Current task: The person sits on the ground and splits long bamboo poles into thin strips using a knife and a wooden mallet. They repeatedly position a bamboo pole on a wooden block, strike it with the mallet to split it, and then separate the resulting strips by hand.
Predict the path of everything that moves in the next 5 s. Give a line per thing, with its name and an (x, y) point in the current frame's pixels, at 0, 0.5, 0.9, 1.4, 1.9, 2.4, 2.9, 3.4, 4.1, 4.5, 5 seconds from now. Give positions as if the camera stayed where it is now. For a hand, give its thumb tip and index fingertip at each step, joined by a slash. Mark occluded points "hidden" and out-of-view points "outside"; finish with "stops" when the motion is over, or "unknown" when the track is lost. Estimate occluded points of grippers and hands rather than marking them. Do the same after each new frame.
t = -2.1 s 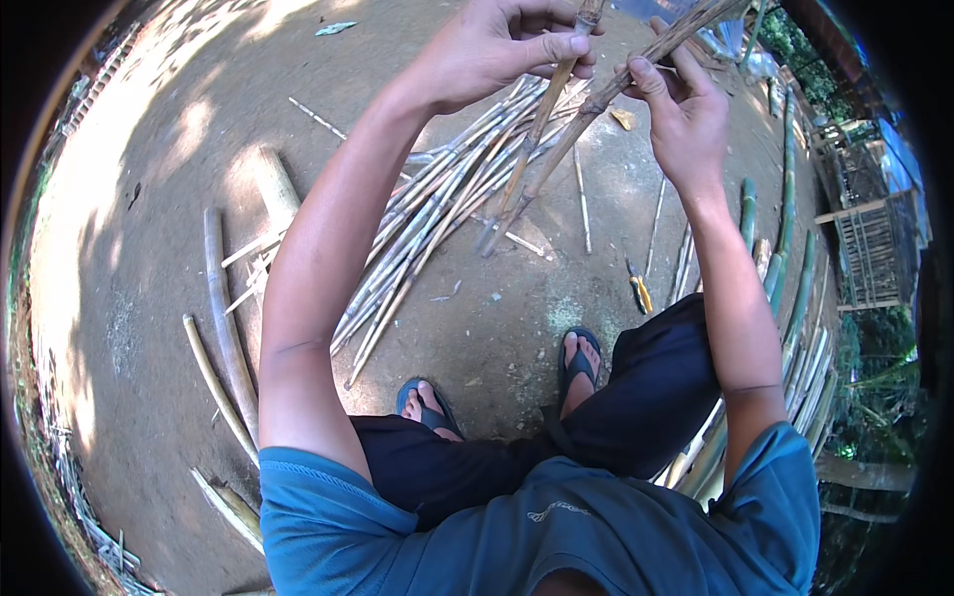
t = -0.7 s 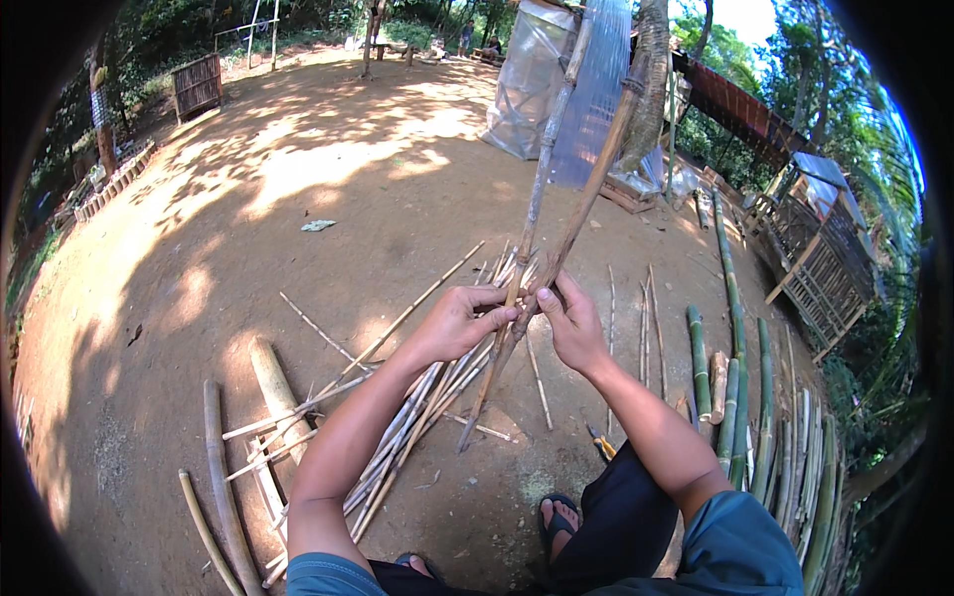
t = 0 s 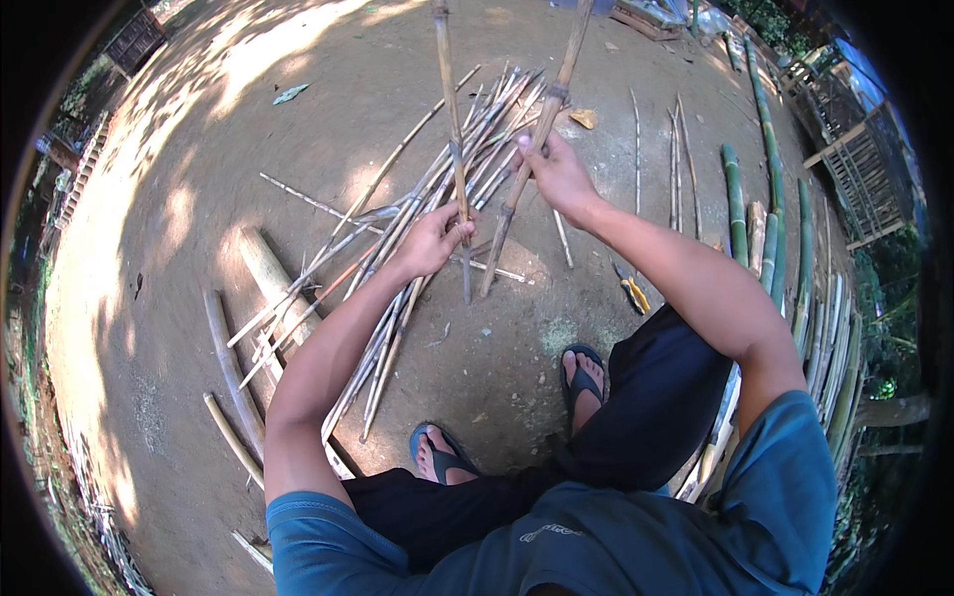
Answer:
thick brown bamboo stick: (549, 116) (538, 217) (581, 210) (646, 254) (624, 236) (622, 230) (642, 221) (599, 201) (585, 207) (560, 220) (533, 257)
short thin gray bamboo stick: (455, 142) (487, 197) (569, 177) (662, 186) (612, 180) stops
long yellowish bamboo stick: hidden hidden hidden (442, 228) (449, 226) (436, 202) (448, 197) (437, 168) (520, 227) (523, 264) (523, 270)
left hand: (471, 225)/(474, 218) (504, 202)/(500, 206) (473, 232)/(464, 234) (408, 328)/(400, 313) (424, 321)/(423, 333) (389, 346)/(385, 366) (399, 342)/(392, 365) (403, 282)/(396, 304) (461, 335)/(465, 352) (491, 320)/(500, 327) (502, 297)/(513, 300)
right hand: (519, 138)/(515, 140) (521, 221)/(524, 227) (563, 182)/(570, 184) (646, 189)/(650, 197) (625, 201)/(631, 207) (620, 215)/(625, 220) (641, 218)/(640, 225) (598, 187)/(590, 199) (585, 196)/(579, 200) (559, 204)/(555, 209) (539, 227)/(540, 232)

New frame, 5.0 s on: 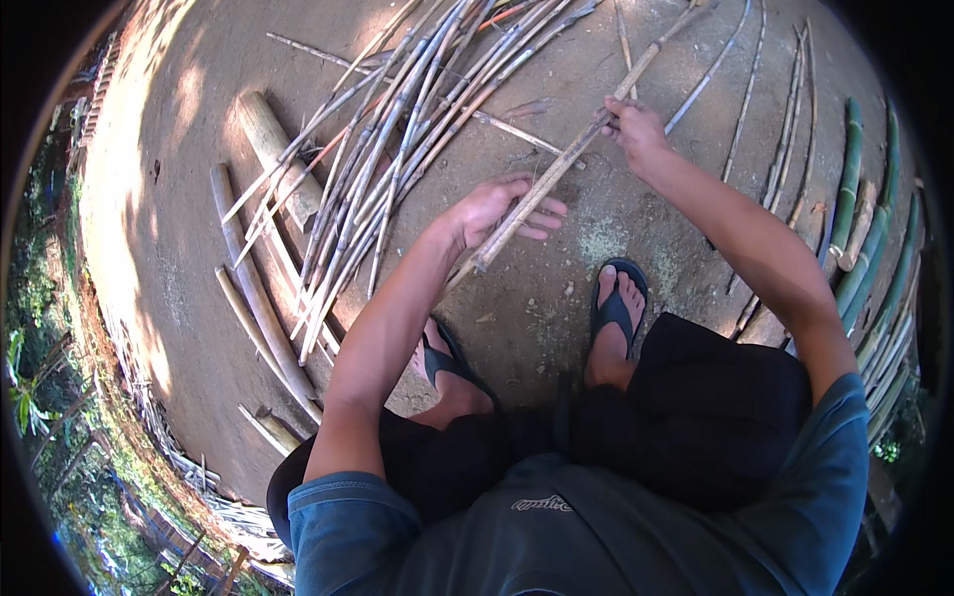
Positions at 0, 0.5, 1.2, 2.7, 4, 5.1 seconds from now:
thick brown bamboo stick: (589, 134) (577, 164) (575, 182) (538, 166) (540, 152) (586, 167)
long yellowish bamboo stick: (578, 145) (571, 155) (560, 180) (542, 156) (542, 139) (591, 142)
left hand: (533, 181)/(552, 186) (544, 179)/(558, 187) (475, 262)/(477, 269) (470, 250)/(485, 252) (481, 250)/(487, 269) (417, 363)/(415, 361)
right hand: (606, 96)/(607, 103) (590, 137)/(593, 139) (582, 144)/(585, 142) (550, 131)/(549, 127) (543, 125)/(545, 126) (683, 46)/(680, 61)

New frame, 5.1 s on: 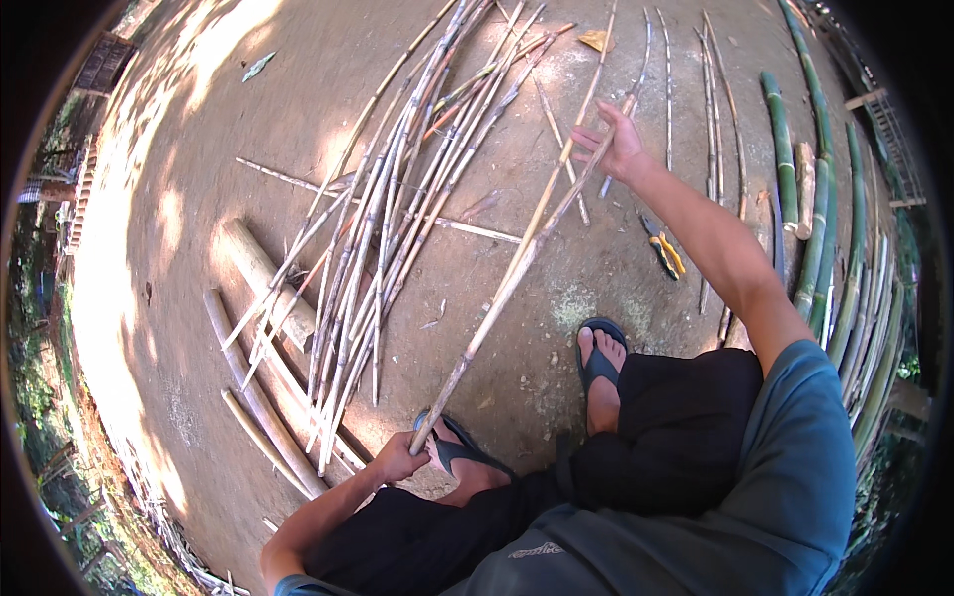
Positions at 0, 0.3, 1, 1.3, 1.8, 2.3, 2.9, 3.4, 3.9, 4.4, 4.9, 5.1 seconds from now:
thick brown bamboo stick: (537, 246) (536, 277) (536, 299) (530, 308) (499, 308) (530, 207) (557, 147) (495, 253) (502, 252) (506, 251) (520, 221) (516, 225)
long yellowish bamboo stick: (537, 221) (548, 230) (542, 249) (522, 256) (504, 270) (512, 235) (492, 225) (502, 240) (509, 238) (512, 234) (533, 200) (533, 199)
left hand: (429, 456)/(426, 454) (423, 464)/(417, 461) (412, 455)/(403, 450) (412, 435)/(404, 438) (405, 401)/(405, 427) (394, 403)/(397, 418) (406, 360)/(422, 361) (438, 345)/(458, 345) (432, 344)/(455, 347) (434, 339)/(454, 350) (450, 378)/(446, 371) (445, 382)/(435, 371)
right hand: (593, 104)/(597, 116) (610, 111)/(616, 127) (650, 127)/(639, 138) (670, 132)/(662, 131) (616, 188)/(617, 168) (621, 158)/(632, 145) (575, 102)/(568, 118) (512, 206)/(505, 220) (522, 195)/(517, 209) (521, 203)/(519, 217) (507, 217)/(509, 230) (507, 222)/(519, 239)

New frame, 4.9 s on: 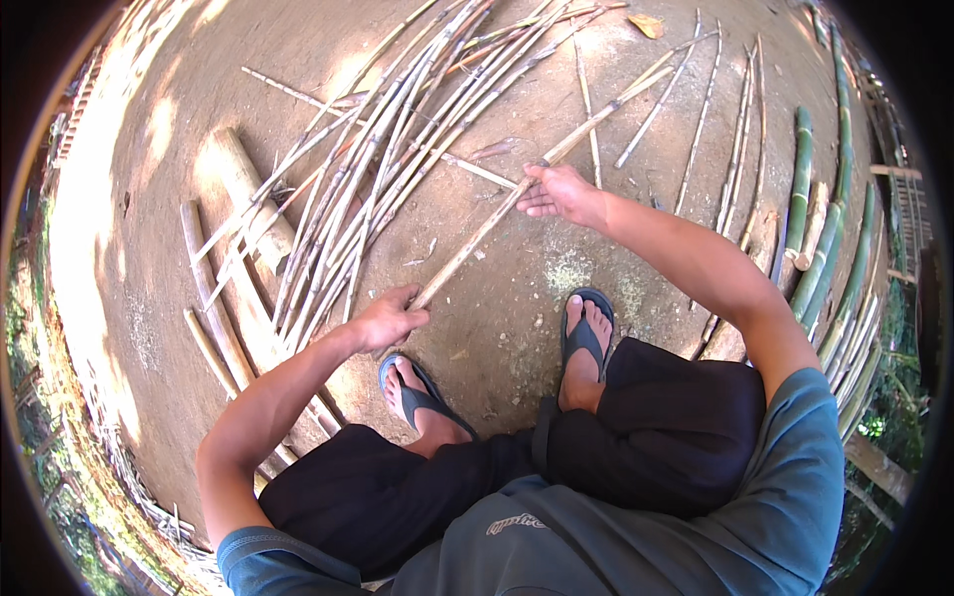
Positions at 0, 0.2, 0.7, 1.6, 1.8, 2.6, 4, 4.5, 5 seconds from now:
thick brown bamboo stick: (537, 173) (530, 176) (561, 190) (552, 225) (545, 237) (541, 228) (515, 270) (526, 255) (490, 211)
long yellowish bamboo stick: (555, 155) (554, 154) (579, 174) (568, 234) (569, 235) (566, 224) (539, 255) (551, 243) (525, 197)
left hand: (431, 321)/(427, 314) (425, 326)/(415, 312) (390, 386)/(387, 372) (393, 405)/(379, 411) (398, 433)/(386, 437) (393, 425)/(375, 431) (387, 340)/(390, 379) (371, 331)/(384, 345) (273, 268)/(303, 264)
right hand: (523, 166)/(520, 180) (521, 172)/(529, 192) (615, 121)/(605, 127) (618, 146)/(640, 168) (617, 142)/(622, 159) (627, 140)/(614, 150) (701, 133)/(701, 131) (719, 141)/(714, 139) (730, 147)/(721, 142)

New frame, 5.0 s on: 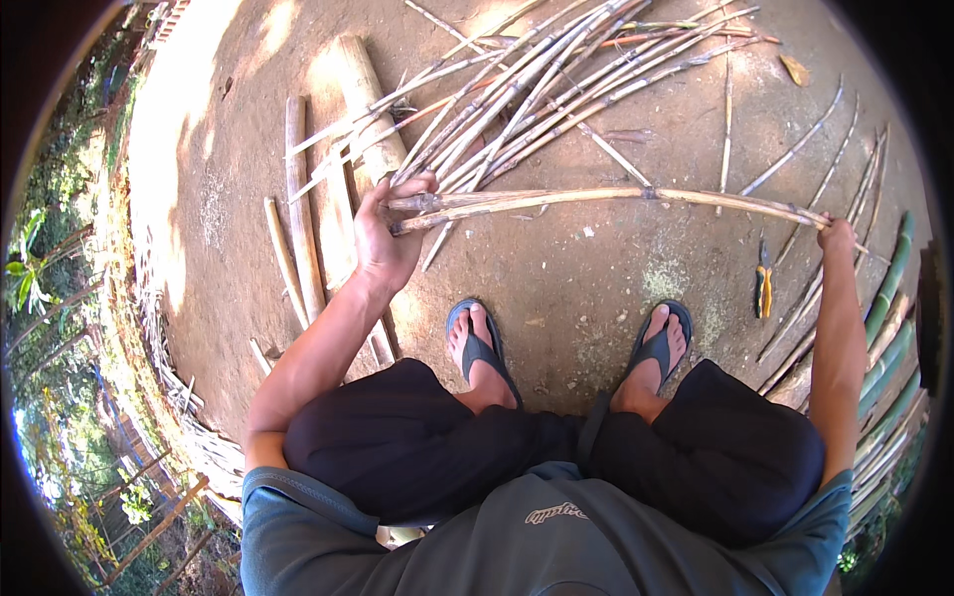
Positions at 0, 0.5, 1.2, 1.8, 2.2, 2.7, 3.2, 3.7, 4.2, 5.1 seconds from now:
thick brown bamboo stick: (611, 194) (621, 197) (668, 186) (698, 188) (684, 161) (664, 80) (629, 68) (648, 88) (647, 128) (592, 193)
long yellowish bamboo stick: (648, 192) (647, 188) (691, 187) (723, 193) (715, 155) (699, 77) (681, 61) (704, 75) (689, 135) (651, 195)
left hand: (383, 178)/(417, 184) (370, 187)/(387, 205) (352, 198)/(372, 211) (395, 227)/(407, 251) (407, 210)/(400, 212) (639, 123)/(625, 92) (625, 108)/(610, 103) (646, 132)/(627, 129) (637, 171)/(619, 166) (579, 215)/(577, 211)
right hand: (840, 220)/(833, 212) (835, 213)/(835, 214) (836, 207)/(827, 197) (842, 192)/(824, 177) (802, 159)/(771, 142) (699, 77)/(668, 72) (725, 486)/(729, 480) (558, 557)/(571, 550) (624, 547)/(637, 541) (621, 407)/(627, 407)

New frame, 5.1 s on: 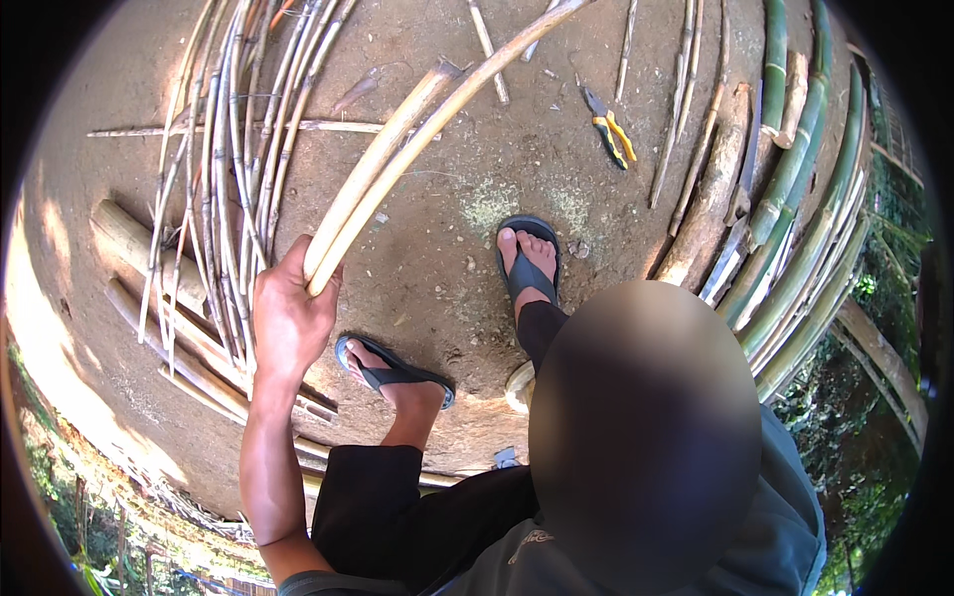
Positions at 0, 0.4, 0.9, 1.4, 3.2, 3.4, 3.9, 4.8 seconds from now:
thick brown bamboo stick: (331, 226) (350, 284) (293, 365) (252, 383) (374, 312) (377, 304) (413, 304) (296, 192)
long yellowish bamboo stick: (395, 167) (454, 192) (361, 237) (256, 291) (397, 279) (403, 269) (468, 284) (279, 140)
rough wooden log: (711, 186) (711, 186) (744, 181) (896, 178) (471, 277) stops
left hand: (334, 263)/(330, 258) (354, 305)/(348, 293) (317, 385)/(300, 367) (276, 394)/(252, 383) (417, 268)/(417, 260) (422, 264)/(425, 254) (538, 277)/(534, 250) (198, 564)/(162, 540)
right hand: (538, 323)/(544, 318) (662, 274)/(680, 268) (696, 245)/(710, 238) (895, 304)/(917, 257) (585, 246)/(586, 214) (558, 254)/(560, 215) (590, 287)/(602, 257) (847, 213)/(866, 227)

